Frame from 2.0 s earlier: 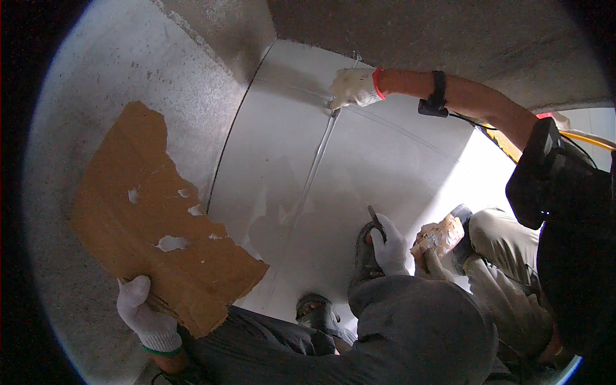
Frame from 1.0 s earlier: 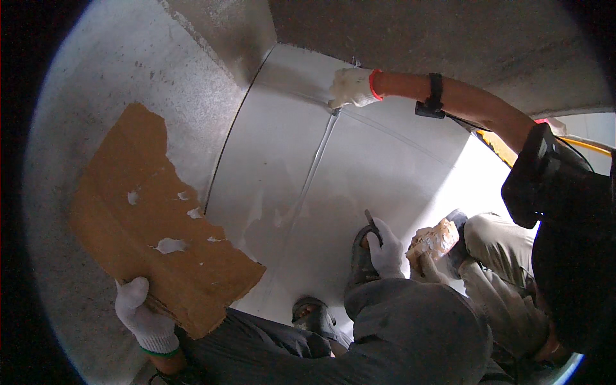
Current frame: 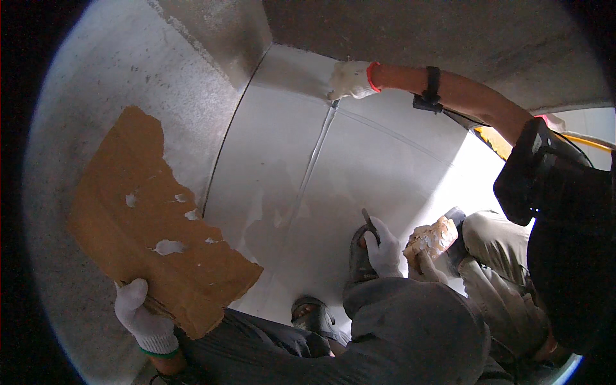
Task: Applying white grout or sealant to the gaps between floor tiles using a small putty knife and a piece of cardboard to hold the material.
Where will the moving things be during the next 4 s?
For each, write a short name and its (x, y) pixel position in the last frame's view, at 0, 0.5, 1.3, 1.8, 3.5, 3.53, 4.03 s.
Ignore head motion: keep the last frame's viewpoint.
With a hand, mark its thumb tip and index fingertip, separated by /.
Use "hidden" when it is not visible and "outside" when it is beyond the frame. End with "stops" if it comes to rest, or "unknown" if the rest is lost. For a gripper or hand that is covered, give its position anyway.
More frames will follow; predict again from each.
torn brown cardboard piece: (152, 230) (149, 232) (151, 232) (147, 237) (151, 237) (150, 238) (162, 247)
left hand: (134, 284)/(137, 239) (137, 287)/(136, 236) (136, 288)/(140, 240) (134, 293)/(132, 244) (137, 294)/(140, 247) (136, 294)/(139, 248) (142, 308)/(135, 248)
right hand: (351, 158)/(344, 150) (352, 177)/(350, 167) (353, 74)/(347, 76) (345, 73)/(339, 67) (359, 70)/(356, 66) (356, 71)/(353, 67) (342, 237)/(343, 224)

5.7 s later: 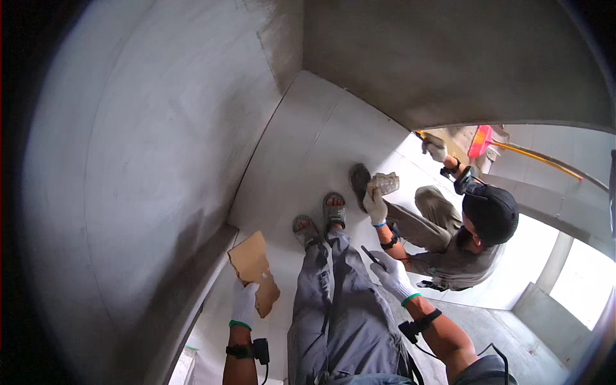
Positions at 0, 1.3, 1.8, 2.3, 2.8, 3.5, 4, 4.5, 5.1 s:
torn brown cardboard piece: (254, 272) (265, 303) (269, 304) stops
small narrow metal putty knife: (372, 257) (368, 278) stops
left hand: (257, 283)/(254, 270) (267, 310)/(264, 299) (271, 311)/(268, 303) stops
right hand: (373, 268)/(374, 255) (365, 287)/(364, 273) stops

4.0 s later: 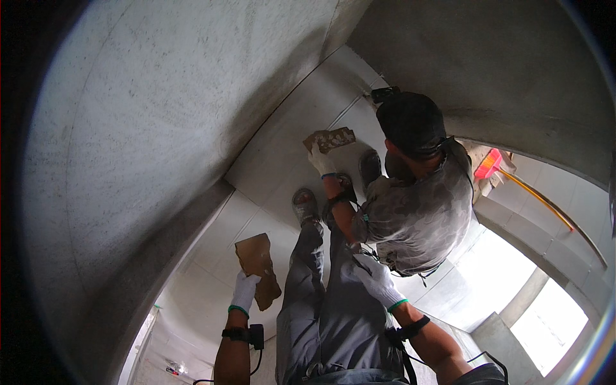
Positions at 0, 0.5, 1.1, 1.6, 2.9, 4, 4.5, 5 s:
torn brown cardboard piece: (258, 269) (257, 269) (256, 269) (256, 268) (255, 269) (244, 335) (214, 317) (200, 314)
small narrow metal putty knife: (362, 265) (361, 264) (360, 264) (360, 264) (360, 264) (370, 259) (354, 281) (323, 319)
left hand: (260, 277)/(256, 270) (258, 277)/(257, 267) (257, 277)/(256, 269) (257, 276)/(255, 268) (256, 277)/(255, 269) (245, 336)/(242, 330) (213, 322)/(211, 311) (199, 321)/(197, 308)
right hand: (358, 270)/(358, 256) (358, 270)/(358, 255) (357, 270)/(358, 255) (357, 270)/(357, 255) (356, 271)/(357, 256) (372, 267)/(369, 254) (354, 292)/(355, 280) (322, 326)/(326, 316)

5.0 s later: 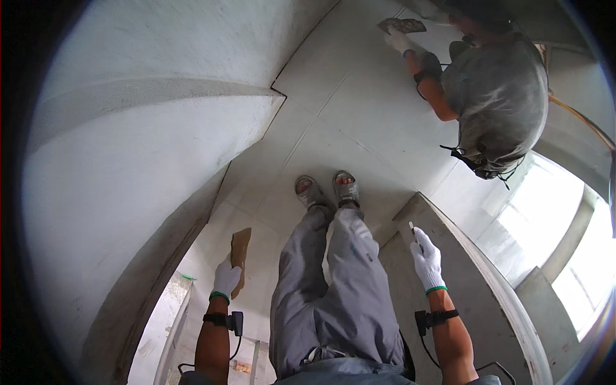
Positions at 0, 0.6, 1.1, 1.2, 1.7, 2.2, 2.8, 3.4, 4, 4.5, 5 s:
torn brown cardboard piece: (240, 259) (280, 156) (279, 167) (276, 170) (274, 170) (273, 169) (273, 169) (274, 170) (275, 167) (277, 158) (288, 147)
small narrow metal putty knife: (415, 235) (353, 146) (331, 125) (329, 123) (326, 119) (327, 119) (326, 118) (327, 119) (331, 122) (340, 129) (355, 140)
left hand: (238, 268)/(235, 252) (271, 169)/(272, 162) (270, 177)/(272, 175) (266, 180)/(267, 181) (264, 181)/(264, 181) (264, 180)/(264, 181) (264, 180)/(264, 181) (264, 181)/(264, 182) (266, 178)/(267, 173) (269, 169)/(273, 162) (280, 155)/(283, 145)
right hand: (415, 246)/(418, 230) (358, 154)/(353, 142) (337, 132)/(331, 121) (335, 131)/(329, 120) (332, 126)/(327, 118) (332, 126)/(327, 117) (332, 125)/(327, 117) (333, 126)/(328, 118) (337, 129)/(332, 121) (345, 136)/(340, 127) (360, 150)/(355, 138)

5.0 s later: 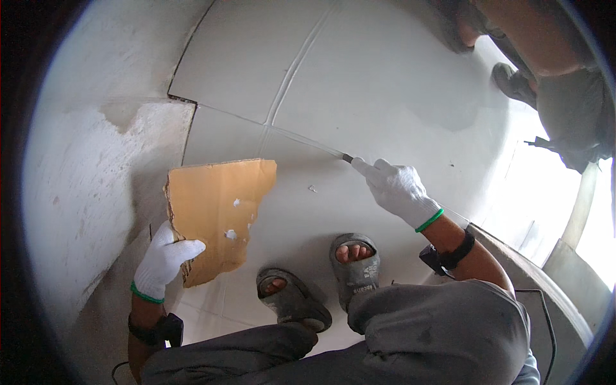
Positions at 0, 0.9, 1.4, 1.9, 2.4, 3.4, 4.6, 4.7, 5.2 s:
torn brown cardboard piece: (217, 217) (255, 190) (269, 184) (277, 183) (346, 198) (362, 202) (371, 153) (371, 153) (361, 146)
small narrow metal putty knife: (359, 164) (402, 189) (418, 200) (441, 204) (474, 236) (426, 196) (406, 207) (405, 207) (405, 226)
left hand: (200, 244)/(207, 214) (231, 210)/(244, 189) (243, 197)/(250, 179) (249, 197)/(255, 198) (313, 197)/(324, 201) (326, 220)/(335, 213) (357, 139)/(355, 131) (358, 139)/(355, 131) (343, 141)/(343, 127)
right hand: (374, 181)/(359, 160) (416, 203)/(405, 187) (431, 212)/(420, 197) (453, 214)/(441, 202) (483, 254)/(477, 230) (441, 218)/(436, 191) (417, 243)/(424, 206) (418, 243)/(425, 207) (422, 238)/(409, 241)

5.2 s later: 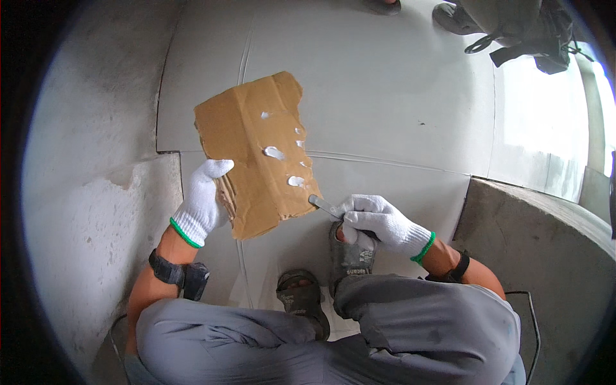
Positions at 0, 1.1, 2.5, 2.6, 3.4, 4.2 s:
torn brown cardboard piece: (259, 154) (225, 177) (250, 320) (250, 320) (265, 324) (269, 323)
small narrow metal putty knife: (329, 208) (353, 142) (236, 100) (238, 100) (243, 122) (244, 123)
left hand: (228, 162)/(248, 143) (202, 195)/(217, 182) (250, 344)/(249, 325) (251, 345)/(250, 325) (265, 348)/(262, 329) (270, 346)/(269, 329)
right hand: (351, 216)/(340, 221) (365, 151)/(355, 135) (232, 91)/(232, 93) (233, 93)/(233, 95) (230, 114)/(228, 110) (233, 115)/(231, 111)

